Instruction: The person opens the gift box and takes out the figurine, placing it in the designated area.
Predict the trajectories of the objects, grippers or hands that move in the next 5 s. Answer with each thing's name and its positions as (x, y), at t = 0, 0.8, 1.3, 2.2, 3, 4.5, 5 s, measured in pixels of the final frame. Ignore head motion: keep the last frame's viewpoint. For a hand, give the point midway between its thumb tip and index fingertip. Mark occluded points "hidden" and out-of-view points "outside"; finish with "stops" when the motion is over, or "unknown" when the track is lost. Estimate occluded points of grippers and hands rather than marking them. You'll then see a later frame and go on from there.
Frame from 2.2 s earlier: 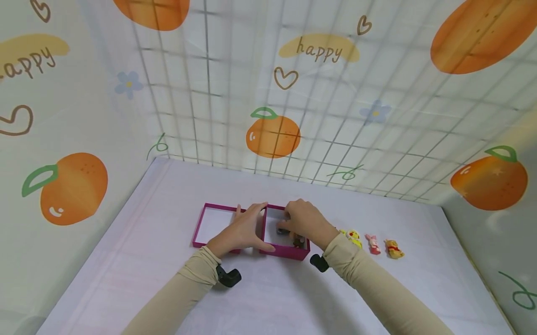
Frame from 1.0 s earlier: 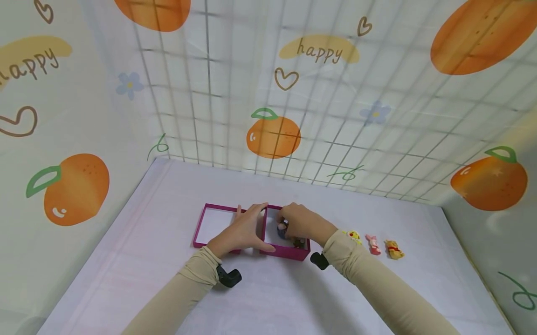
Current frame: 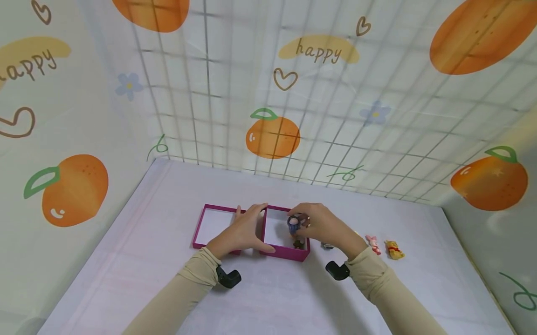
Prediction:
blue donkey figurine: (294, 224) (316, 227) (327, 242) (331, 263) stops
right hand: (307, 223) (330, 226) (341, 240) (344, 259) (343, 260) (340, 237) (332, 232)

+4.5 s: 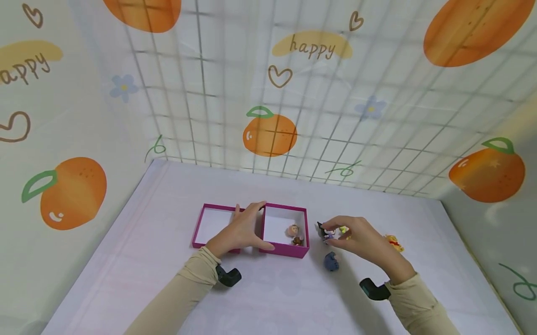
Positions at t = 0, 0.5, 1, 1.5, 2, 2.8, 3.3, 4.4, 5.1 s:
small beige figurine: (292, 231) (292, 231) (292, 231) (292, 231) (292, 231) (292, 228) (291, 228) (292, 222) (309, 220)
right hand: (339, 233) (331, 228) (317, 224) (309, 224) (307, 229) (307, 229) (306, 231) (305, 222) (322, 219)

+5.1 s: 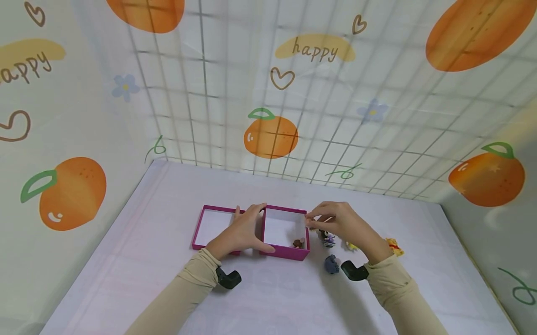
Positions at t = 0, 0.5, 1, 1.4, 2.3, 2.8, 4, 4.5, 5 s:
small beige figurine: (310, 222) (326, 225) (338, 233) (347, 245) (356, 259) (356, 263) stops
right hand: (323, 221) (337, 223) (348, 231) (358, 240) (365, 253) (366, 257) stops

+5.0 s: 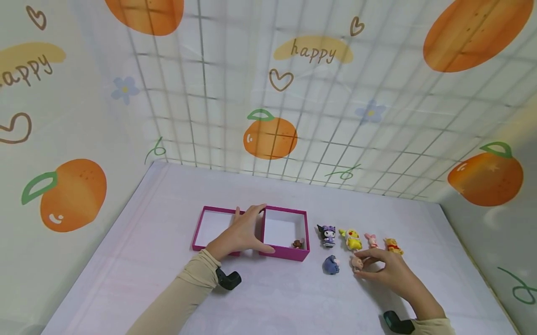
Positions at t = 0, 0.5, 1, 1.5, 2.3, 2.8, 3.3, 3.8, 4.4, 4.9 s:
right hand: (366, 261) (367, 262) (369, 260) (369, 251) (334, 224) (314, 224) (305, 229) (304, 236) stops

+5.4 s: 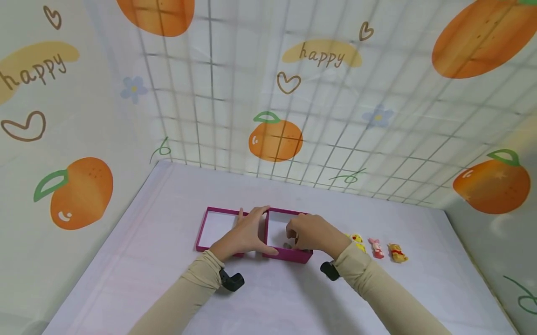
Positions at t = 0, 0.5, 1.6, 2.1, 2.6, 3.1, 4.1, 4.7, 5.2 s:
brown mouse figurine: (297, 241) (297, 240) (305, 230) (320, 230) (339, 233) (357, 242) (382, 265) (385, 273) (384, 276)
right hand: (307, 241) (312, 241) (317, 228) (331, 226) (349, 229) (366, 238) (389, 262) (390, 270) (391, 272)

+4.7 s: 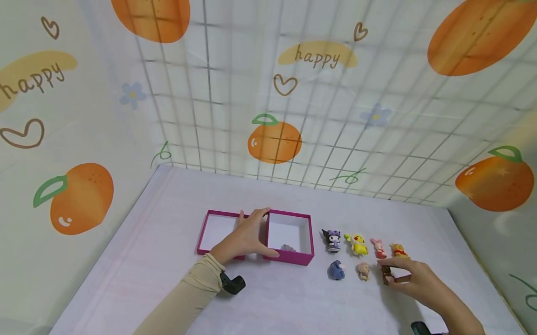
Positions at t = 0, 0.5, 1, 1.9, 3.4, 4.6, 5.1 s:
small gray figurine: (288, 248) (288, 248) (288, 248) (288, 248) (288, 248) (290, 237) (290, 235)
right hand: (393, 270) (394, 272) (391, 272) (366, 234) (306, 243) (303, 237) (303, 236)

